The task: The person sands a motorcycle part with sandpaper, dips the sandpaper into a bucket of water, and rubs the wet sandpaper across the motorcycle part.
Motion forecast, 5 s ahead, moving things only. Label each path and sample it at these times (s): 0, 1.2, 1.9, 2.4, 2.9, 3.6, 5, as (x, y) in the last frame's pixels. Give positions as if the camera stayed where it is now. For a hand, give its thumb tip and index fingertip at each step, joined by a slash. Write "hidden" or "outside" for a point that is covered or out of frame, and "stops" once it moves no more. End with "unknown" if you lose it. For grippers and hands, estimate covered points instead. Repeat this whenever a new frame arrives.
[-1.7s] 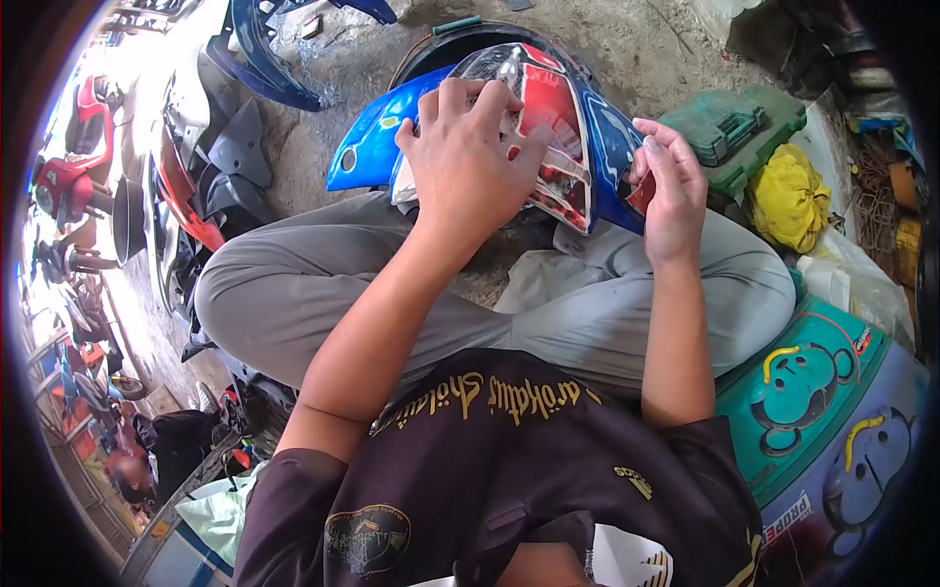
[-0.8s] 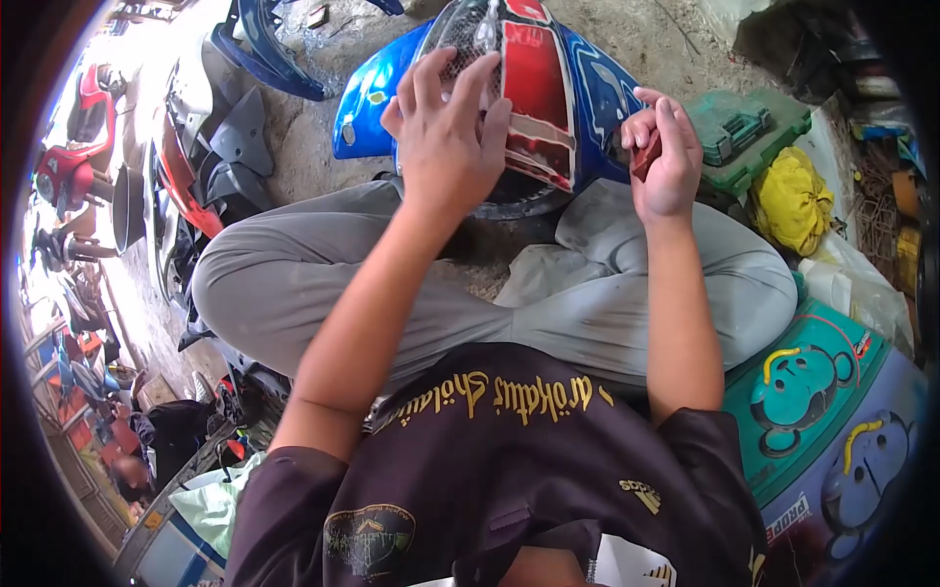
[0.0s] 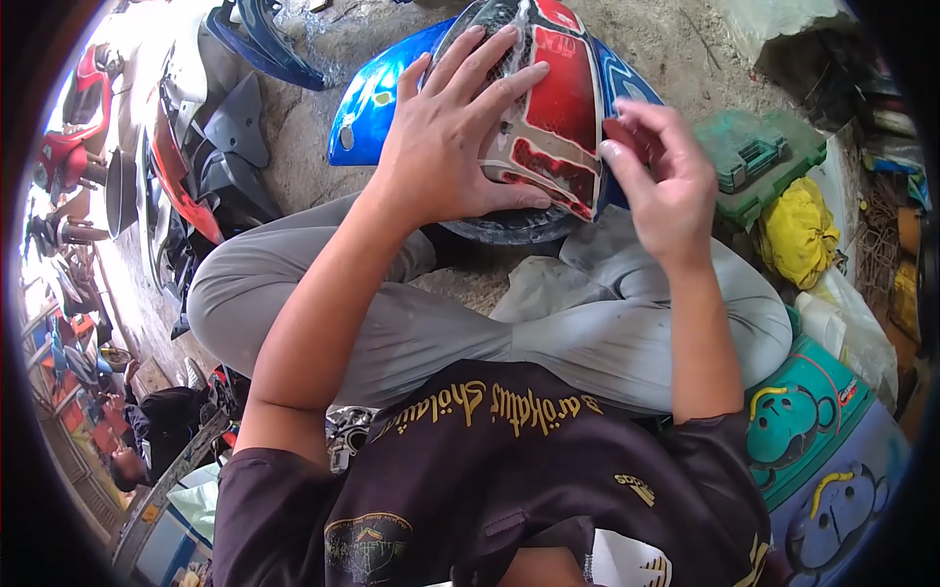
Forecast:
blue and red motorcycle fairing: (507, 110) (487, 114) (507, 129) (527, 153) (517, 133) (517, 119) (504, 117)
reddish-brown sandpaper piece: (623, 139) (561, 128) (660, 160) (667, 158) (587, 156) (578, 134) (575, 119)
left hand: (541, 191)/(550, 65) (487, 121)/(509, 79) (516, 114)/(490, 21) (545, 138)/(471, 40) (510, 129)/(562, 89) (529, 58)/(536, 17) (480, 111)/(491, 43)
right hand: (611, 144)/(613, 108) (583, 142)/(561, 112) (645, 160)/(663, 135) (652, 142)/(655, 127) (598, 168)/(593, 140) (602, 144)/(593, 119) (570, 139)/(562, 115)

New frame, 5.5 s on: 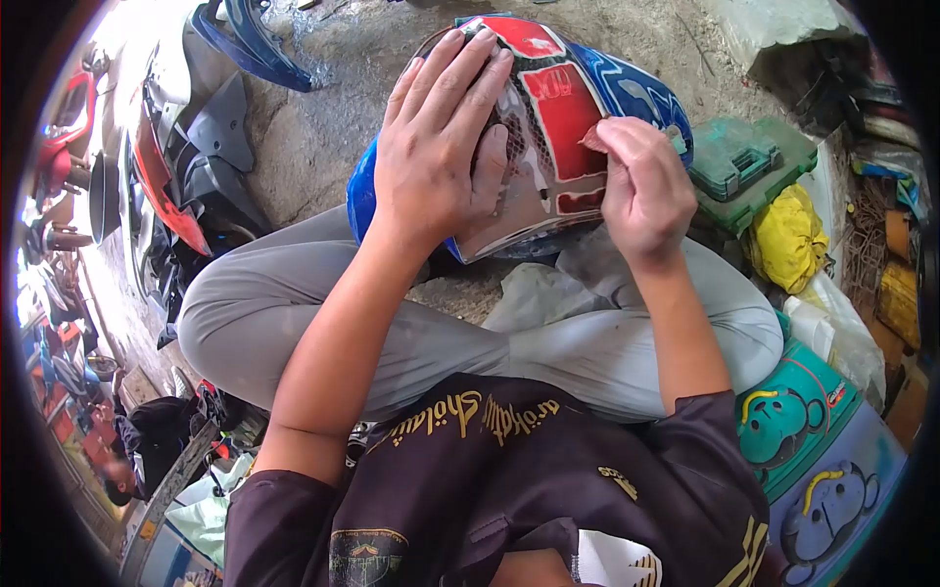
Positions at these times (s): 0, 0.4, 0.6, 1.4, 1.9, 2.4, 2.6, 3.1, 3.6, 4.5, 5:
reddish-brown sandpaper piece: (593, 138) (528, 191) (537, 185) (550, 172) (565, 168) (608, 133) (602, 139) (636, 148) (613, 170) (631, 193) (651, 178)
right hand: (601, 148)/(597, 124) (566, 180)/(554, 163) (560, 183)/(553, 164) (575, 171)/(561, 156) (581, 169)/(572, 149) (611, 135)/(616, 114) (598, 151)/(607, 121) (649, 140)/(632, 123) (640, 150)/(642, 151) (588, 198)/(612, 178) (626, 165)/(638, 174)

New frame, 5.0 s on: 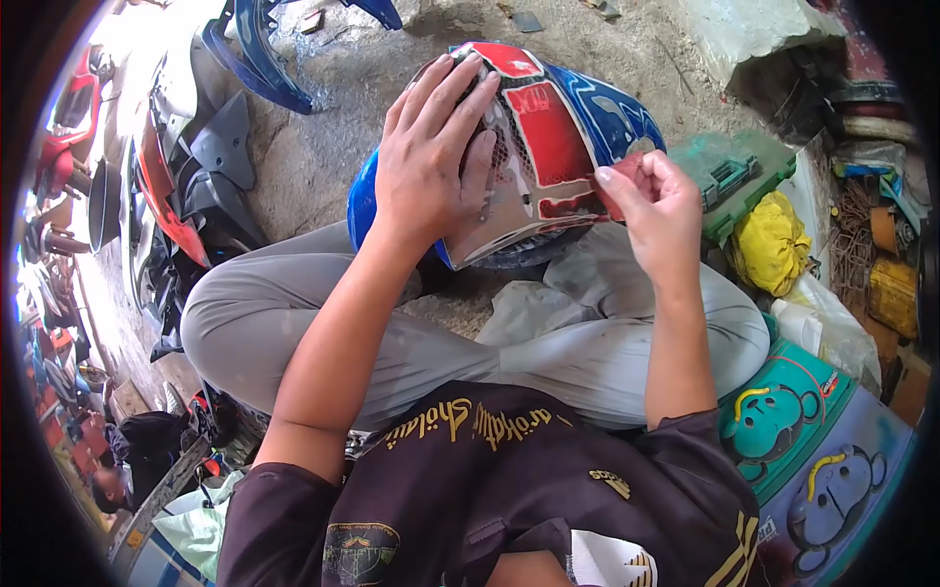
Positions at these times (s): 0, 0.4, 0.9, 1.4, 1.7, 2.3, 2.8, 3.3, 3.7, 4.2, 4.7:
reddish-brown sandpaper piece: (624, 182) (605, 149) (601, 137) (601, 151) (593, 173) (584, 156) (584, 145) (581, 150) (568, 156) (538, 182) (543, 179)
left hand: (484, 135)/(496, 75) (483, 133)/(494, 74) (485, 137)/(499, 78) (482, 134)/(496, 75) (483, 134)/(496, 77) (487, 141)/(501, 81) (485, 140)/(501, 83) (487, 144)/(505, 88) (482, 183)/(503, 90) (461, 223)/(503, 105) (466, 233)/(495, 94)
right hand: (600, 171)/(612, 179) (615, 159)/(599, 148) (605, 154)/(599, 159) (611, 160)/(606, 117) (604, 188)/(583, 156) (600, 162)/(588, 142) (602, 151)/(585, 132) (591, 159)/(579, 142) (583, 169)/(568, 147) (567, 185)/(551, 165) (567, 185)/(550, 167)

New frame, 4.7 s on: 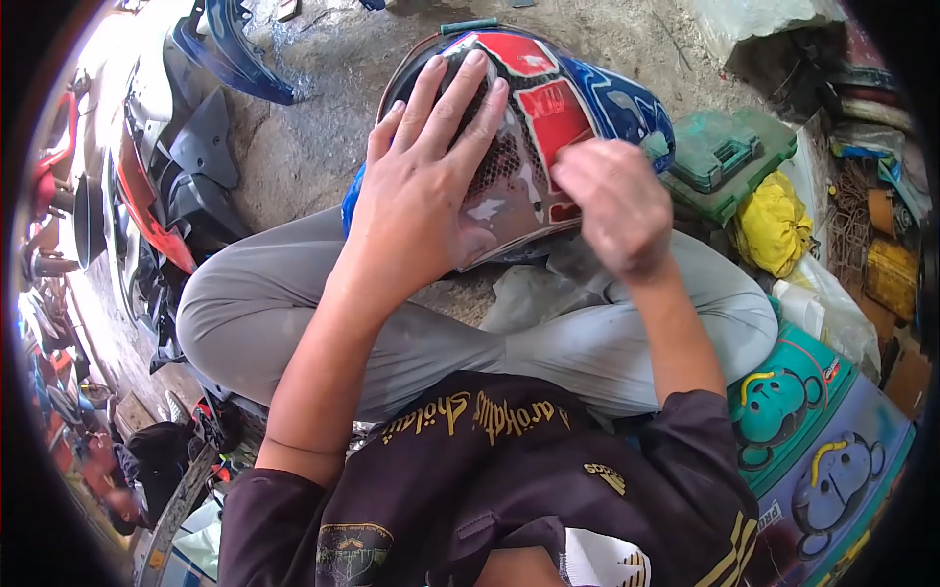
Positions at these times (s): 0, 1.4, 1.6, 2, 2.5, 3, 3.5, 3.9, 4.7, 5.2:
blue and red motorcycle fairing: (514, 147) (530, 130) (529, 112) (517, 86) (527, 95) (526, 88) (536, 93) (544, 92) (536, 85) (543, 83)
reddish-brown sandpaper piece: (558, 175) (622, 95) (578, 103) (599, 69) (592, 75) (585, 81) (584, 84) (573, 93) (558, 82) (545, 74)
left hand: (474, 232)/(507, 82) (477, 201)/(557, 53) (491, 181)/(544, 33) (536, 169)/(530, 24) (542, 166)/(534, 28) (539, 179)/(530, 26) (548, 183)/(544, 30) (555, 179)/(550, 28) (547, 163)/(522, 13) (543, 159)/(520, 8)
right hand: (584, 181)/(566, 163) (637, 106)/(625, 90) (608, 105)/(591, 91) (615, 79)/(599, 58) (559, 130)/(532, 112) (609, 94)/(592, 72) (612, 99)/(591, 80) (603, 111)/(582, 89) (589, 90)/(564, 80) (572, 79)/(553, 69)

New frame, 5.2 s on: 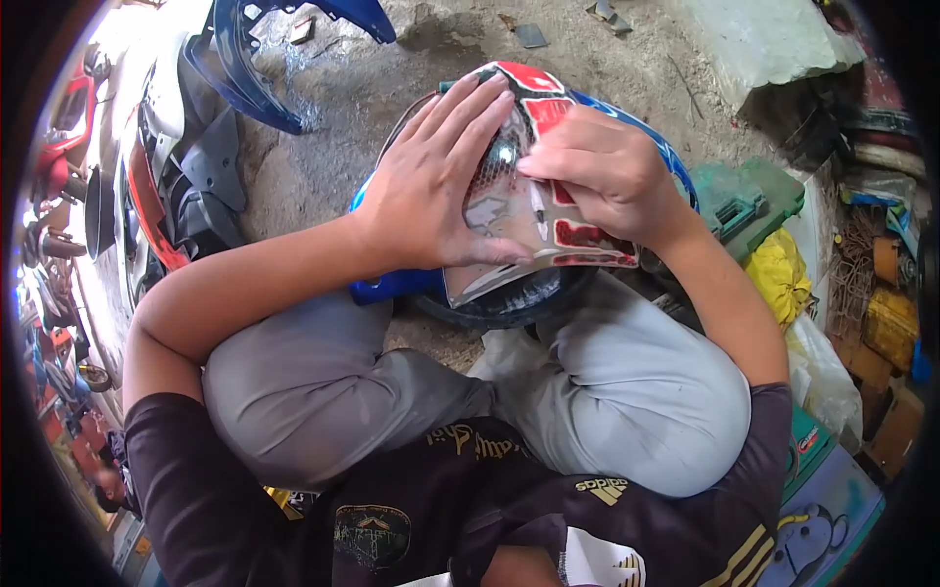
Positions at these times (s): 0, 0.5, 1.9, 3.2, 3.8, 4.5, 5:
blue and red motorcycle fairing: (526, 179) (539, 182) (547, 273) (491, 258) (504, 257) (515, 238) (512, 223)
reddish-brown sandpaper piece: (529, 170) (607, 155) (661, 154) (609, 221) (570, 240) (557, 195) (543, 203)
left hand: (520, 256)/(508, 91) (519, 268)/(496, 108) (509, 319)/(436, 173) (433, 283)/(376, 226) (475, 225)/(434, 180) (496, 248)/(486, 189) (501, 243)/(486, 183)
right hand: (558, 173)/(536, 167) (611, 155)/(599, 146) (647, 150)/(646, 114) (596, 205)/(594, 200) (578, 244)/(575, 229) (570, 208)/(557, 183) (559, 235)/(547, 212)

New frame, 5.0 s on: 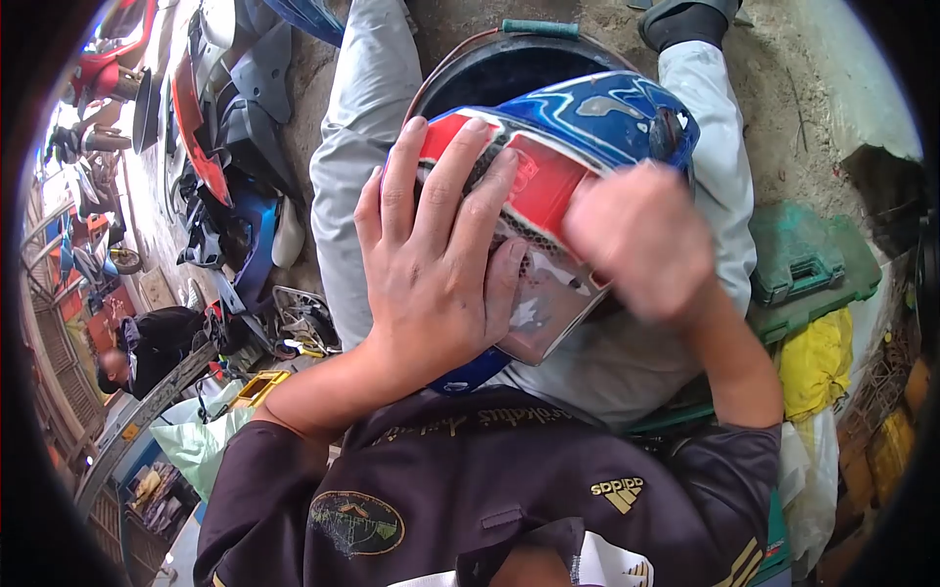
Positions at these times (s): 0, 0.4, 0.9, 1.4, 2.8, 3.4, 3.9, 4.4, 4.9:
reddish-brown sandpaper piece: (580, 203) (600, 198) (583, 207) (541, 281) (553, 271) (600, 206) (587, 220) (563, 245) (540, 269)
left hand: (509, 240)/(505, 159) (509, 242)/(509, 161) (510, 237)/(517, 159) (507, 233)/(514, 155) (555, 311)/(500, 154) stops
right hand: (591, 249)/(581, 217) (612, 224)/(603, 183) (593, 237)/(576, 223) (566, 302)/(551, 280) (574, 290)/(556, 268) (610, 223)/(600, 193) (609, 235)/(592, 205) (583, 280)/(570, 250) (584, 277)/(554, 260)

